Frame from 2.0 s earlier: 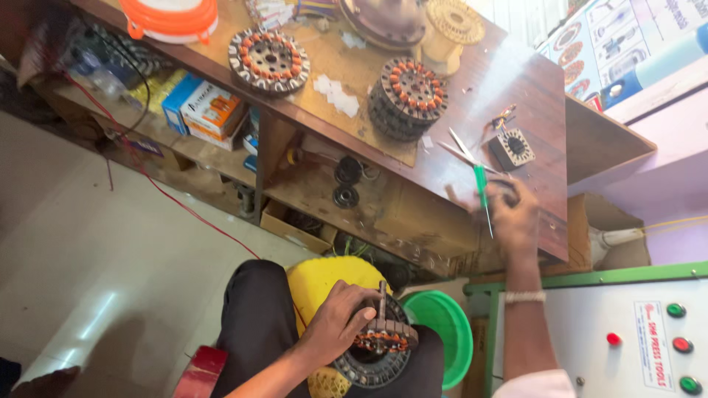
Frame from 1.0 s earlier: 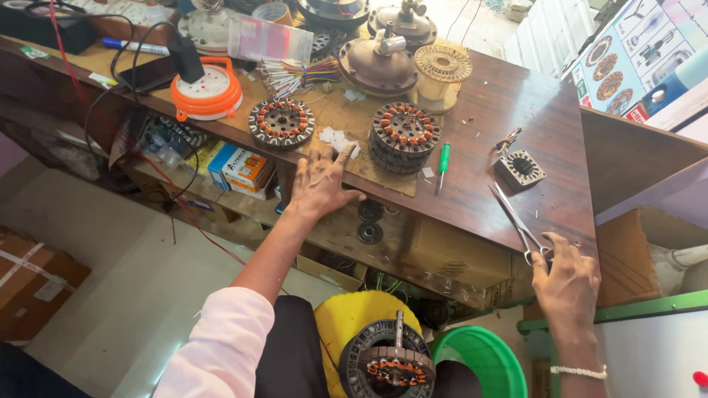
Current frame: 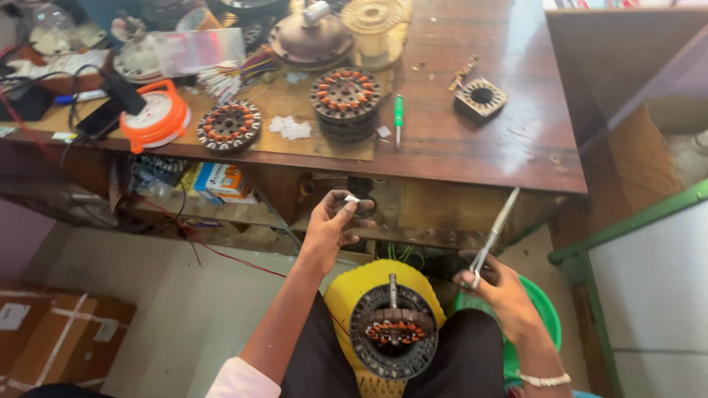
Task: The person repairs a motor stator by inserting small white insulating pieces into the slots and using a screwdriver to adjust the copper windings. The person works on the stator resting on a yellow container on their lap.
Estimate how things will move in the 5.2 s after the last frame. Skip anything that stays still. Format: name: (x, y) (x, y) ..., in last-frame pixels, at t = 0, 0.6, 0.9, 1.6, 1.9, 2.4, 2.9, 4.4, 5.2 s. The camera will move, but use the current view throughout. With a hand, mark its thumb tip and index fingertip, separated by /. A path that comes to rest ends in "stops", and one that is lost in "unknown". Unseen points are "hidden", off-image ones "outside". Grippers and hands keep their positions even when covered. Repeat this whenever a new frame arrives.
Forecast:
steel scissors: (490, 241) (429, 257) (406, 270) (414, 273) (429, 260) (491, 179) (459, 144) stops
small white insulating piece: (352, 200) (382, 220) (391, 225) (400, 228) (401, 222) (361, 255) (372, 311) (394, 304) (399, 291)
left hand: (349, 206)/(350, 204) (378, 218)/(380, 211) (387, 220)/(389, 223) (399, 222)/(399, 225) (397, 217)/(401, 216) (354, 254)/(359, 250) (365, 313)/(366, 310) (383, 307)/(381, 301) (398, 298)/(396, 286)
right hand: (465, 274)/(463, 257) (421, 304)/(415, 279) (404, 326)/(394, 299) (408, 323)/(404, 312) (429, 306)/(422, 295) (489, 208)/(509, 188) (412, 289)/(404, 275) (399, 307)/(399, 296) (409, 290)/(416, 272)

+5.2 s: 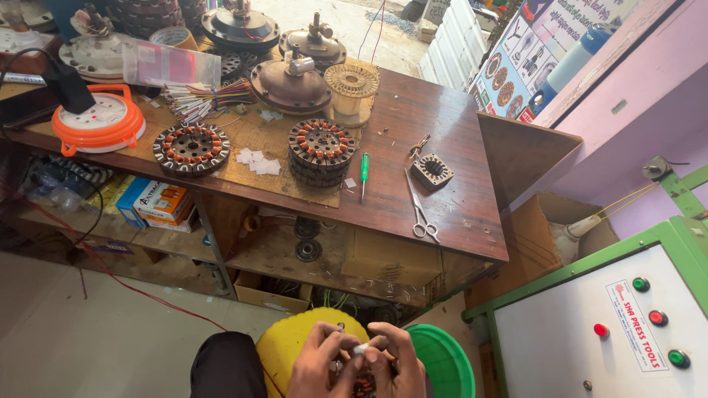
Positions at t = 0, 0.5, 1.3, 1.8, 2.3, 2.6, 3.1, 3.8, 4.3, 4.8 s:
copper-wound stator with steel shaft: (360, 385) (360, 385) (360, 385) (360, 385) (360, 385) (360, 385) (360, 385) (343, 368) (352, 365) (350, 367)
small white insulating piece: (360, 348) (362, 357) (368, 379) (359, 369) (367, 395) outside (365, 395) (366, 374) (367, 368) (361, 372)
left hand: (359, 356)/(358, 342) (353, 357)/(357, 350) (360, 378)/(356, 375) (349, 370)/(349, 365) outside/(362, 381) outside/(363, 390) (361, 397)/(350, 393) (336, 397)/(344, 346) (349, 377)/(354, 347) (349, 376)/(355, 355)
right hand: (369, 347)/(375, 328) (368, 357)/(370, 351) (374, 381)/(374, 371) (363, 368)/(364, 363) (377, 386)/(381, 381) (381, 395)/(383, 388) (375, 385)/(372, 380) (374, 375)/(376, 369) (377, 376)/(374, 365) (372, 373)/(365, 367)

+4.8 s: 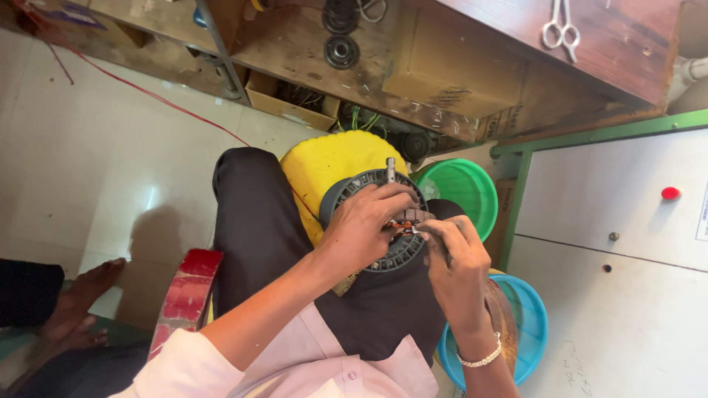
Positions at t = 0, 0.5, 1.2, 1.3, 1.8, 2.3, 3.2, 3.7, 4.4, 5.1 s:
copper-wound stator with steel shaft: (398, 221) (397, 216) (383, 217) (383, 215) (384, 214) (394, 219) (387, 218) (385, 219) (395, 236) (410, 239)
small white insulating piece: (415, 230) (407, 224) (412, 228) (410, 226) (410, 224) (412, 230) (409, 227) (405, 227) (413, 237) (408, 253)
left hand: (397, 230)/(409, 210) (396, 228)/(405, 209) (405, 229)/(409, 205) (402, 227)/(404, 208) (401, 228)/(399, 206) (400, 235)/(405, 227) (402, 231)/(394, 218) (394, 231)/(396, 219) (401, 262)/(415, 207) (403, 258)/(395, 224)
right hand: (428, 232)/(421, 225) (417, 233)/(420, 222) (420, 237)/(420, 230) (419, 236)/(418, 227) (422, 239)/(417, 227) (422, 235)/(424, 228) (422, 238)/(415, 227) (417, 239)/(409, 229) (413, 249)/(433, 214) (409, 260)/(409, 226)

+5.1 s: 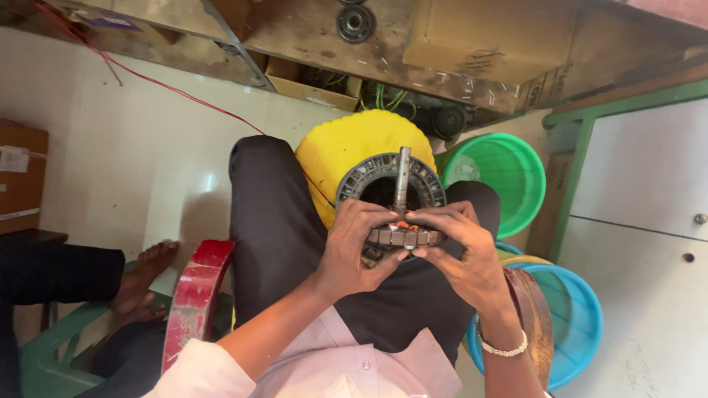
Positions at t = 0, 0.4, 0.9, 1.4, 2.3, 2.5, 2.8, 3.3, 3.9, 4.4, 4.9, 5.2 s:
copper-wound stator with steel shaft: (400, 235) (398, 237) (402, 239) (402, 235) (401, 222) (401, 208) (399, 202) (401, 221) (403, 226) (402, 226) (401, 232) (403, 234)
left hand: (405, 252)/(392, 216) (403, 252)/(391, 222) (401, 259)/(391, 235) (400, 255)/(389, 233) (407, 237)/(395, 209) (405, 224)/(397, 196) (404, 218)/(398, 192) (407, 242)/(396, 205) (403, 250)/(400, 221) (405, 245)/(402, 220) (409, 256)/(403, 224) (403, 254)/(401, 232)
right hand: (412, 253)/(412, 216) (413, 254)/(412, 223) (416, 262)/(415, 235) (411, 252)/(413, 229) (416, 237)/(438, 214) (420, 230)/(436, 218) (431, 226)/(426, 209) (418, 234)/(439, 228) (431, 247)/(436, 227) (437, 257)/(441, 230) (512, 230)/(495, 207) outside

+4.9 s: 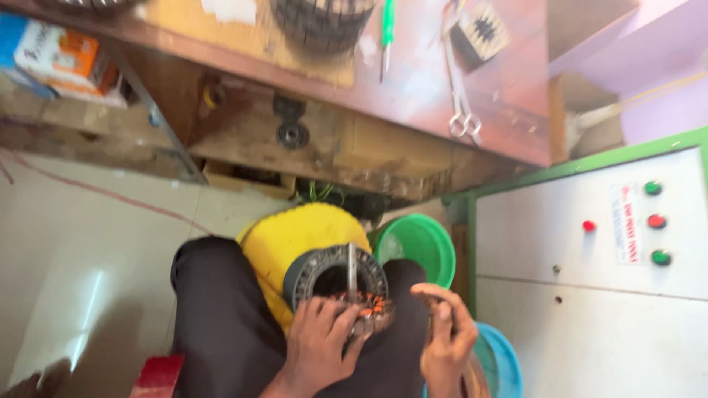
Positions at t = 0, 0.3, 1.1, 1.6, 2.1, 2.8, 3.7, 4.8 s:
copper-wound stator with steel shaft: (356, 313) (354, 314) (351, 308) (352, 310) (353, 306) (353, 309) (353, 306) (348, 293)
green-handled screwdriver: (387, 33) (387, 33) (427, 129) (461, 319) (430, 319) (449, 323) (414, 339) (447, 315)
left hand: (365, 335)/(358, 306) (356, 333)/(353, 312) (344, 326)/(351, 300) (351, 338)/(353, 308) (358, 336)/(354, 307) (357, 338)/(355, 309) (353, 333)/(354, 304) (355, 308)/(350, 276)
right hand: (441, 299)/(426, 282) (451, 92)/(437, 101) (423, 152)/(430, 126) (457, 319)/(466, 303) (414, 320)/(429, 297) (430, 321)/(450, 308) (394, 334)/(408, 320) (443, 316)/(451, 292)

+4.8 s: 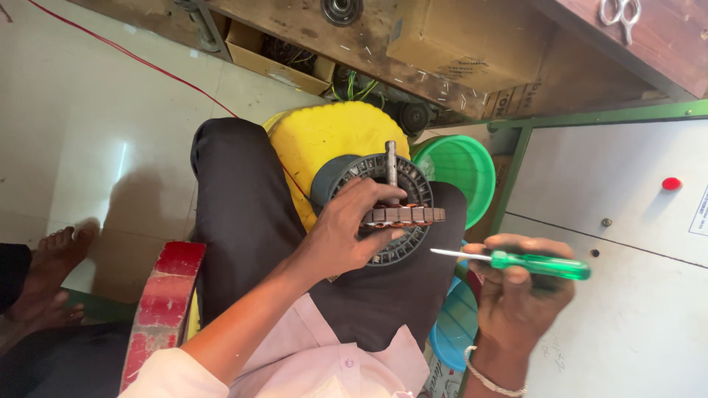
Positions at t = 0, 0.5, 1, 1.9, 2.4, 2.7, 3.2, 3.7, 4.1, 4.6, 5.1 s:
copper-wound stator with steel shaft: (396, 217) (396, 217) (395, 214) (394, 219) (398, 217) (401, 213) (411, 215) (414, 216) (403, 215) stops
green-handled screwdriver: (514, 262) (473, 235) (454, 271) (445, 234) (458, 277) (537, 281) (437, 299) (411, 287) (400, 254) (406, 255) (413, 255)
left hand: (400, 235)/(401, 198) (399, 236)/(402, 203) (396, 233)/(402, 200) (397, 238)/(407, 205) (398, 235)/(415, 176) (403, 229)/(417, 197) (410, 228)/(423, 200) (406, 227)/(422, 200) (398, 229)/(415, 197) (387, 227)/(408, 196) (397, 228)/(413, 197)
right hand: (518, 265)/(525, 237) (459, 230)/(472, 213) (430, 255)/(443, 251) (431, 238)/(435, 216) (426, 258)/(437, 255) (540, 296)/(521, 261) (444, 285)/(431, 254) (423, 275)/(402, 252) (396, 262)/(396, 232) (395, 260)/(399, 230) (397, 253)/(402, 232)

